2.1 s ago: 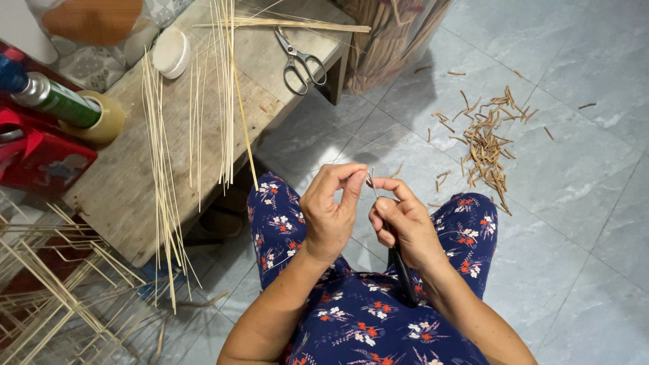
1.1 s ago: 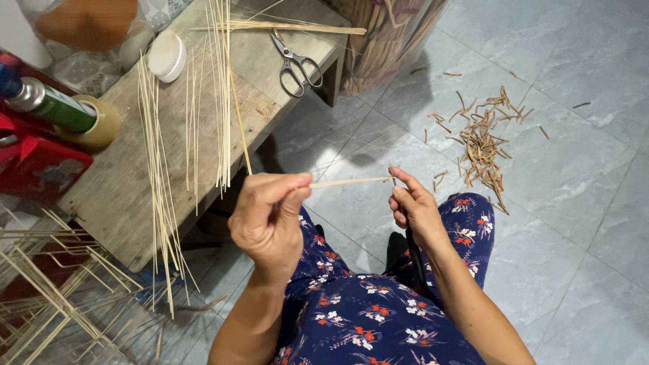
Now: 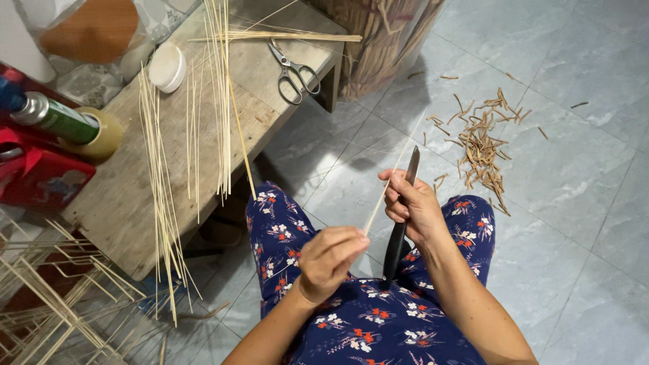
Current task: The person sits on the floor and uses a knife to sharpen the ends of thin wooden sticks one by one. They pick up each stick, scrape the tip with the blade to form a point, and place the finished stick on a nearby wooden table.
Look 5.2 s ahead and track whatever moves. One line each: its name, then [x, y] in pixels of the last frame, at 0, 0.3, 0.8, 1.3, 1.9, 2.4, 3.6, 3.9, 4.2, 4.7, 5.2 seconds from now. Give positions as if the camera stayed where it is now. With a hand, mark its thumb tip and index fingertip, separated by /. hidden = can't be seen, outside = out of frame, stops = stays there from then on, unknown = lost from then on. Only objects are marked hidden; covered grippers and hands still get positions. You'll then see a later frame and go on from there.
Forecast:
black-handled knife: [402, 215] [403, 217] [386, 229] [395, 213] [389, 225] [382, 227] [386, 243] [392, 236] [415, 237] stops
thin pale bamboo stick: [381, 201] [365, 212] [335, 204] [375, 189] [366, 155] [359, 156] [336, 155] [301, 162] [280, 101] [265, 64] [270, 73]
thin pale bamboo sliver: hidden hidden [358, 174] [219, 173] [181, 191] hidden hidden hidden hidden hidden hidden
left hand: [368, 246]/[367, 238] [350, 234]/[351, 228] [310, 204]/[313, 195] [222, 203]/[225, 199] [199, 187]/[185, 181] [344, 234]/[348, 230] [316, 241]/[322, 237] [303, 227]/[308, 216] [296, 167]/[296, 154] [276, 103]/[271, 95] [235, 154]/[229, 154]
right hand: [396, 175]/[384, 178] [397, 178]/[389, 186] [368, 207]/[355, 205] [380, 187]/[373, 188] [368, 202]/[363, 207] [358, 210]/[354, 212] [370, 223]/[358, 218] [375, 227]/[368, 224] [400, 222]/[392, 219] stops

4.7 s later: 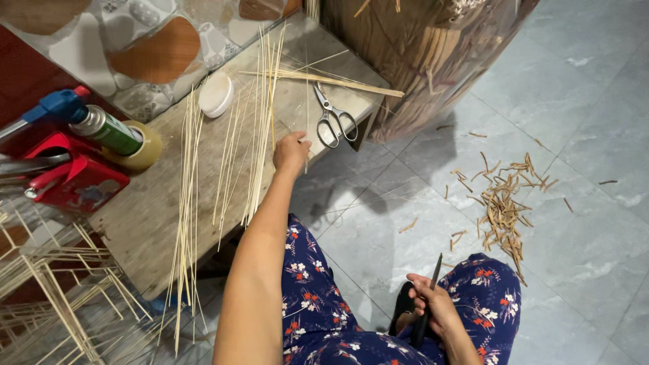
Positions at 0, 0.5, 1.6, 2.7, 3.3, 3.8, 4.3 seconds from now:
black-handled knife: [428, 300] [425, 300] [426, 298] [454, 325] [454, 333] [447, 349] [445, 349]
long yellow bamboo stick: [273, 127] [273, 127] [305, 171] [446, 357] outside outside outside
left hand: [308, 143]/[303, 134] [259, 187]/[253, 186] [311, 233]/[312, 225] [419, 309]/[451, 307] [414, 295]/[434, 280] [423, 304]/[437, 282] [421, 302]/[436, 284]
right hand: [416, 282]/[409, 277] [412, 284]/[405, 280] [420, 278]/[405, 274] [444, 306]/[437, 318] [472, 328]/[445, 276] [456, 334]/[438, 283] [454, 332]/[437, 284]

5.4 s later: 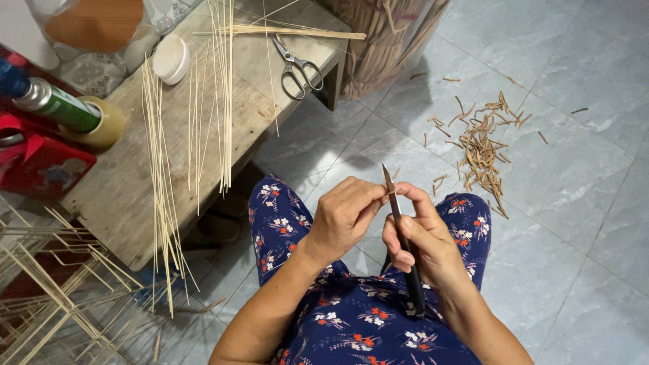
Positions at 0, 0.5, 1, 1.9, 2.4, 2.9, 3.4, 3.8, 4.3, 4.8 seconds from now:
black-handled knife: [403, 238] [402, 240] [398, 228] [440, 211] [411, 226] [447, 206] [425, 212] [460, 199] [405, 230] [523, 182]
long yellow bamboo stick: [390, 192] [388, 197] [484, 143] [474, 169] [494, 120] [451, 178] [426, 189] [397, 215] [382, 191] [336, 185]
split yellow bamboo strip: hidden hidden hidden hidden hidden hidden hidden hidden [410, 172] [479, 169]
left hand: [383, 199]/[388, 188] [380, 203]/[387, 191] [360, 221]/[359, 220] [313, 254]/[318, 238] [389, 226]/[388, 233] [334, 266]/[340, 270] [369, 235]/[377, 249] [338, 255]/[344, 269] [358, 224]/[360, 228] [312, 219]/[316, 221]
right hand: [406, 218]/[393, 188] [404, 217]/[390, 193] [387, 235]/[405, 198] [434, 212]/[443, 181] [401, 229]/[403, 199] [443, 206]/[446, 180] [420, 216]/[419, 189] [459, 188]/[464, 162] [388, 210]/[383, 201] [525, 154]/[526, 161]

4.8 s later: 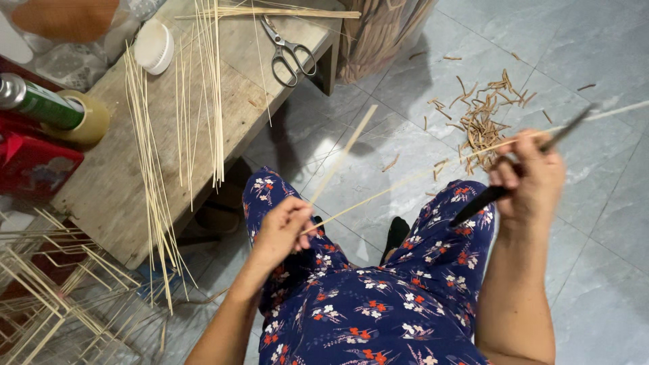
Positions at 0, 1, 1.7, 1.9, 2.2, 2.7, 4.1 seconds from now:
black-handled knife: [522, 165] [491, 165] [398, 218] [426, 207] [394, 221] [392, 216] [398, 226]
long yellow bamboo stick: [330, 174] [430, 148] [357, 125] [351, 140] [349, 104] [354, 110] [357, 122]
split yellow bamboo strip: [477, 154] [513, 127] [342, 59] [337, 81] [326, 52] [330, 49] [337, 54]
left hand: [306, 210]/[310, 212] [397, 186]/[400, 173] [364, 132]/[365, 120] [352, 127]/[353, 116] [362, 138]/[363, 126] [367, 143]/[368, 131] [368, 157]/[373, 151]
right hand: [525, 136]/[526, 143] [485, 143]/[483, 144] [395, 210]/[379, 163] [431, 199]/[417, 166] [401, 196]/[373, 161] [396, 193]/[365, 160] [408, 194]/[363, 174]

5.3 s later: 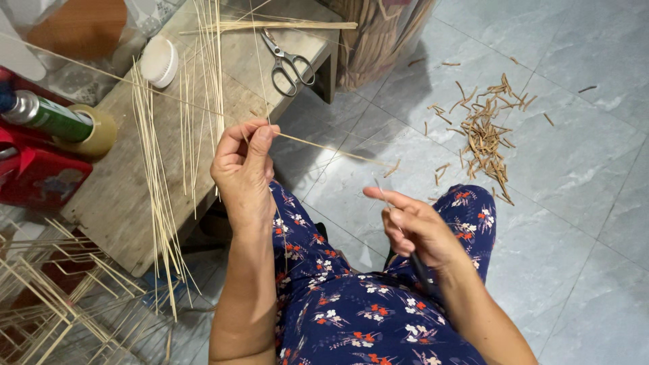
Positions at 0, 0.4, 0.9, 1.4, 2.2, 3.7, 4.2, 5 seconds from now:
black-handled knife: [406, 241] [416, 207] [427, 210] [421, 217] [467, 197] [453, 205] [441, 198] [374, 235]
long yellow bamboo stick: [274, 133] [304, 141] [371, 164] [403, 160] [357, 172] [382, 187] [169, 230] [237, 228]
split yellow bamboo strip: [270, 127] [328, 122] [408, 116] [498, 110] [449, 112] [414, 150] hidden hidden
left hand: [266, 129]/[262, 124] [248, 135]/[220, 113] [253, 168]/[263, 148] [376, 172]/[375, 165] [351, 177]/[352, 171] [345, 212]/[347, 208] [170, 205]/[172, 200] [211, 143]/[233, 133]
right hand: [395, 213]/[371, 195] [425, 179]/[412, 155] [428, 188]/[418, 163] [414, 196]/[408, 168] [480, 161]/[501, 126] [465, 174]/[456, 150] [444, 169]/[430, 160] [351, 220]/[340, 198]

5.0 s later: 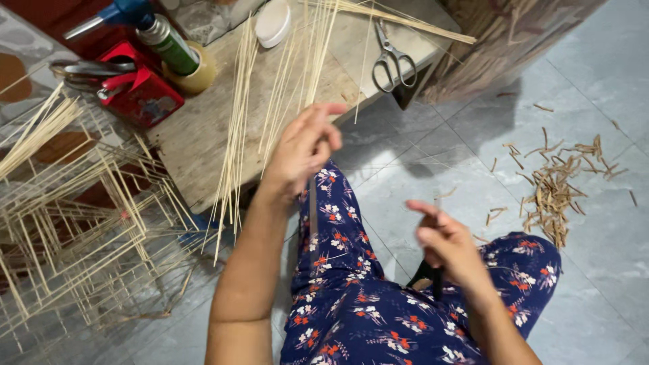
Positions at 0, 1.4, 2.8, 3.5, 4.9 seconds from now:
black-handled knife: [438, 253] [476, 262] [488, 274] [483, 268] [463, 256]
long yellow bamboo stick: [313, 203] [472, 219] [481, 213] [480, 208] [448, 211]
left hand: [318, 115]/[339, 112] [463, 221]/[481, 209] [469, 225]/[490, 204] [462, 219]/[482, 204] [447, 225]/[458, 215]
right hand: [420, 231]/[412, 206] [482, 220]/[448, 234] [497, 248]/[484, 210] [496, 242]/[483, 207] [460, 216]/[459, 194]

